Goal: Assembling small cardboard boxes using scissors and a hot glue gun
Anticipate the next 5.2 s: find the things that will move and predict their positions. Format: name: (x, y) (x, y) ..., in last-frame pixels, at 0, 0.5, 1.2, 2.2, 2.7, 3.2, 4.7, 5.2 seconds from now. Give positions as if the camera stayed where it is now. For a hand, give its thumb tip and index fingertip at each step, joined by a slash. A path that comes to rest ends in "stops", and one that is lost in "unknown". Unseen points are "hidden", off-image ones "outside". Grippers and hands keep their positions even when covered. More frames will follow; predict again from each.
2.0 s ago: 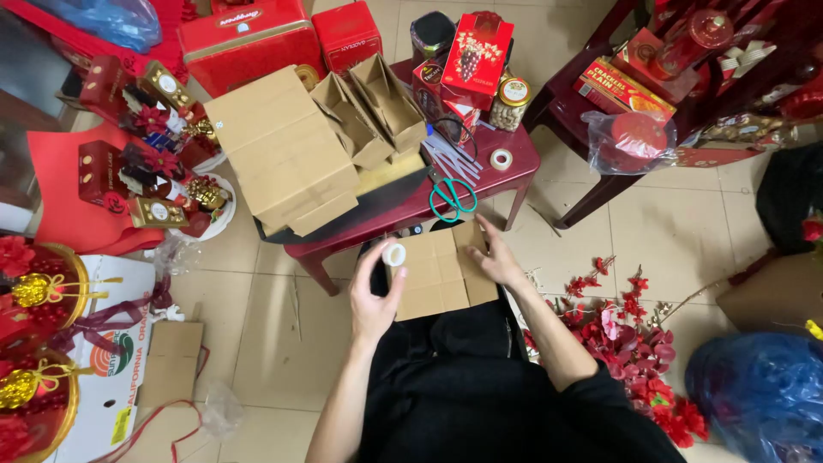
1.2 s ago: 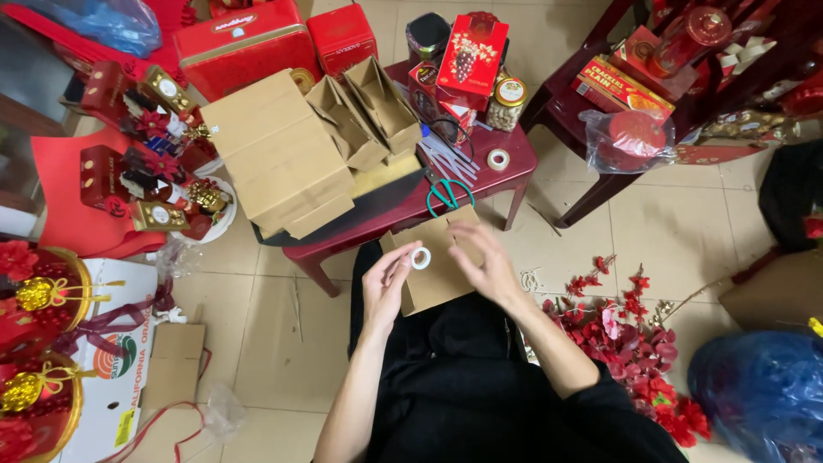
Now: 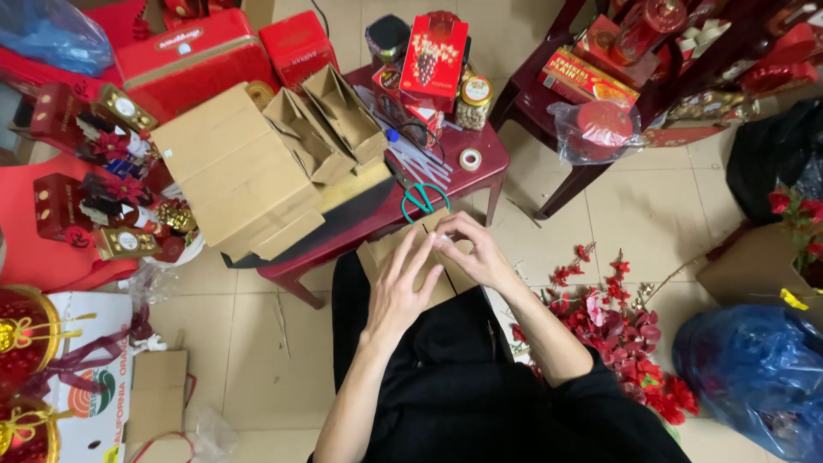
small white tape roll: (444, 239) (471, 196) (459, 194) stops
small brown cardboard box blank: (418, 264) (420, 265) (418, 259) (399, 278) (409, 278) (412, 275) (352, 263) (333, 218)
green-handled scissors: (422, 198) (422, 198) (422, 198) (422, 198) (422, 198) (422, 198) (414, 191) (472, 242)
left hand: (441, 268)/(434, 233) (384, 276)/(363, 257) (370, 296)/(352, 258) (331, 348)/(311, 262) (356, 290)/(333, 280) (380, 295)/(344, 260) (330, 322)/(303, 290) (329, 270)/(292, 259)
right hand: (433, 244)/(432, 236) (465, 183)/(468, 186) (449, 234)/(453, 231) (452, 242)/(448, 218) (454, 244)/(453, 225) (462, 216)/(458, 199) (419, 204)/(427, 179) (446, 248)/(462, 243)

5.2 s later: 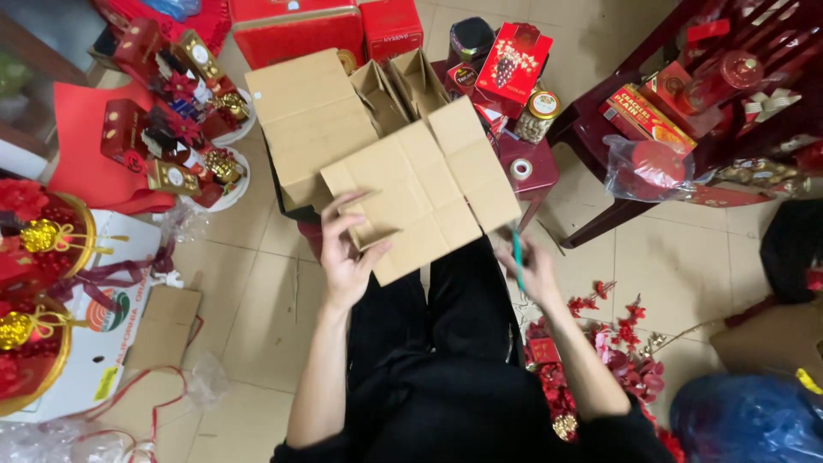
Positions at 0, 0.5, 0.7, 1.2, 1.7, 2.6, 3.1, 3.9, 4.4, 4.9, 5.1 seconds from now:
small brown cardboard box blank: (422, 190) (408, 184) (403, 181) (408, 181) (407, 183) (405, 198) (425, 198) (437, 189) (457, 201) (471, 223) (478, 219)
green-handled scissors: (517, 255) (443, 314) (437, 309) (442, 308) (442, 307) (447, 310) (458, 310) (469, 307) (470, 300) (472, 297) (477, 296)
left hand: (396, 239)/(369, 218) (385, 232)/(359, 213) (384, 233)/(357, 214) (389, 235)/(363, 217) (388, 237)/(360, 220) (372, 243)/(345, 219) (396, 243)/(373, 216) (411, 246)/(379, 221) (429, 256)/(404, 227) (441, 269)/(418, 244) (438, 260)/(420, 239)
right hand: (491, 253)/(506, 253) (438, 324)/(442, 335) (431, 318)/(437, 329) (436, 318)/(442, 328) (434, 320)/(448, 327) (436, 326)/(456, 325) (453, 319)/(455, 329) (462, 314)/(465, 326) (460, 303)/(463, 312) (458, 302)/(469, 309) (459, 302)/(471, 313)

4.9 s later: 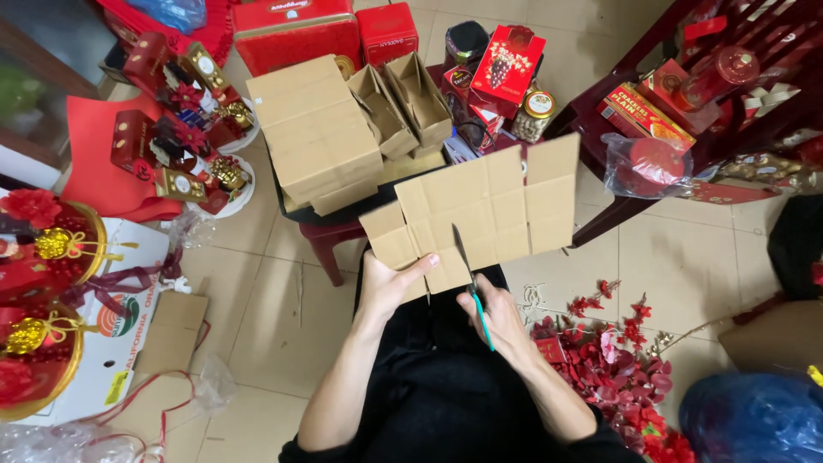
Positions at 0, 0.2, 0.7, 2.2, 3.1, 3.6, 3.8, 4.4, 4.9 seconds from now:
small brown cardboard box blank: (471, 216) (477, 212) (470, 233) (467, 272) (478, 277) (532, 280) (566, 287) (508, 261) (425, 268)
brown cardboard offcut: hidden hidden hidden hidden hidden hidden (634, 314) (533, 324) (533, 324)
green-handled scissors: (473, 289) (478, 289) (479, 296) (486, 314) (515, 305) (582, 306) (612, 318) (577, 280) (465, 199)
left hand: (442, 262)/(419, 238) (438, 252)/(421, 233) (428, 243)/(411, 232) (433, 277)/(425, 243) (490, 267)/(479, 244) (540, 272)/(538, 243) (579, 279)/(577, 250) (525, 246)/(496, 234) (416, 263)/(405, 236)
right hand: (460, 295)/(470, 303) (461, 295)/(473, 306) (490, 290)/(473, 329) (498, 301)/(469, 355) (509, 296)/(495, 322) (578, 294)/(553, 333) (612, 303)/(578, 338) (558, 280)/(574, 298) (470, 211)/(475, 200)

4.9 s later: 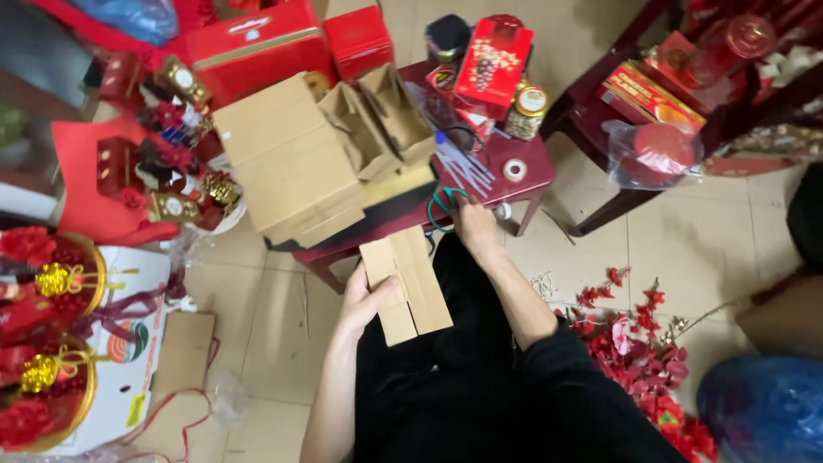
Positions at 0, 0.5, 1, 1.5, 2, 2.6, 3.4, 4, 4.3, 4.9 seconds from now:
small brown cardboard box blank: (406, 284) (411, 279) (407, 297) (413, 302) (422, 288) (409, 284) (411, 290) (415, 290) (418, 292) (411, 291)
left hand: (396, 282)/(383, 253) (379, 301)/(365, 238) (408, 323)/(357, 273) (423, 334)/(389, 273) (438, 325)/(397, 274) (428, 316)/(402, 286) (427, 326)/(407, 301) (421, 319)/(396, 284) (423, 323)/(399, 284) (409, 316)/(390, 279)
right hand: (452, 214)/(456, 201) (432, 253)/(429, 229) (429, 278)/(426, 241) (429, 345)/(428, 282) (434, 314)/(447, 273) (430, 307)/(432, 294) (432, 318)/(428, 312) (455, 286)/(443, 281) (428, 280)/(431, 274) (417, 279)/(422, 277)

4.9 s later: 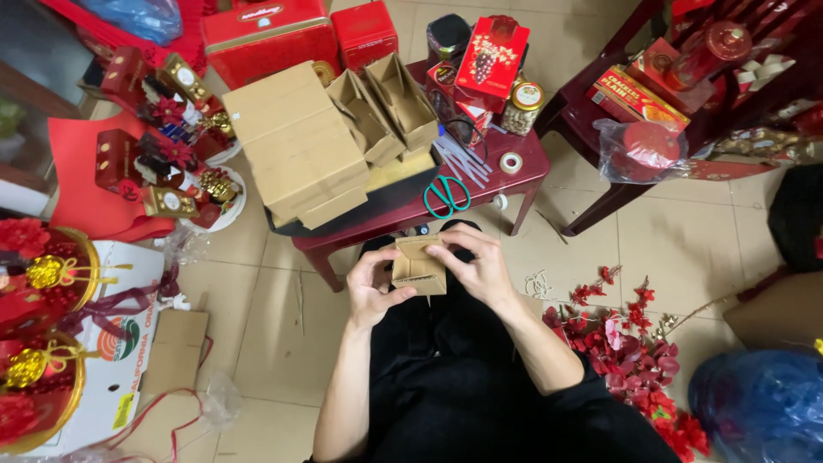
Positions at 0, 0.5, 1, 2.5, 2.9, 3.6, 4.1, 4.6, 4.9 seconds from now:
small brown cardboard box blank: (419, 265) (411, 261) (409, 257) (430, 253) (428, 244) (434, 236) stops
blue hot glue gun: (441, 130) (441, 130) (438, 117) (497, 213) (492, 199) stops
left hand: (415, 293)/(397, 258) (408, 285)/(390, 256) (405, 286)/(391, 255) (416, 280)/(425, 278) (418, 266)/(421, 261) (422, 257)/(428, 252) stops
right hand: (427, 250)/(432, 247) (458, 212)/(455, 210) (437, 135)/(437, 130) (494, 232)/(499, 241) (490, 218)/(502, 238) stops

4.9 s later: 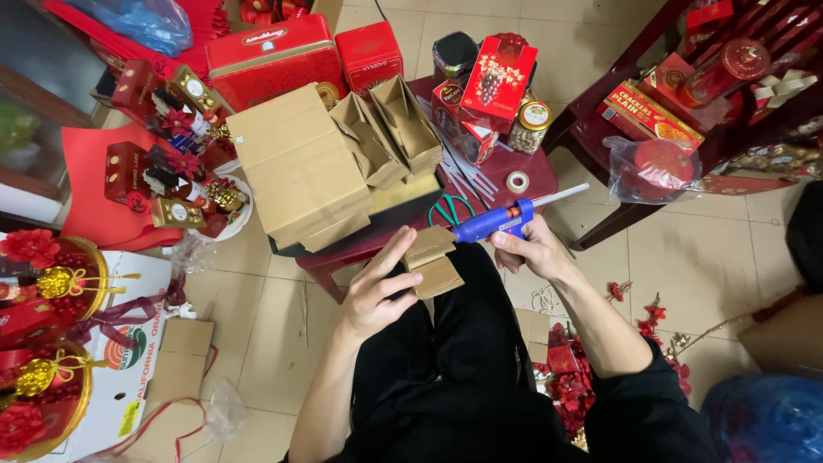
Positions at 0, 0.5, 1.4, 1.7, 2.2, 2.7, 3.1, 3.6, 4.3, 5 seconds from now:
small brown cardboard box blank: (432, 261) (416, 240) (411, 236) (413, 236) (414, 237) (418, 234) (420, 237) (423, 239) (419, 240) (411, 249)
blue hot glue gun: (496, 223) (488, 225) (468, 205) (467, 204) (471, 208) (470, 223) (477, 226) (473, 228) (478, 243) (585, 170)
left hand: (422, 282)/(426, 278) (413, 262)/(417, 256) (410, 253)/(425, 249) (404, 253)/(427, 251) (404, 256)/(427, 253) (409, 254)/(430, 252) (414, 260)/(431, 256) (417, 260)/(433, 256) (418, 264)/(428, 254) (415, 272)/(412, 251)
right hand: (491, 237)/(506, 264) (482, 242)/(493, 257) (460, 216)/(493, 240) (458, 218)/(487, 241) (466, 219)/(487, 241) (462, 237)/(480, 249) (470, 240)/(493, 257) (468, 245)/(487, 258) (468, 257)/(486, 263) (586, 175)/(570, 190)

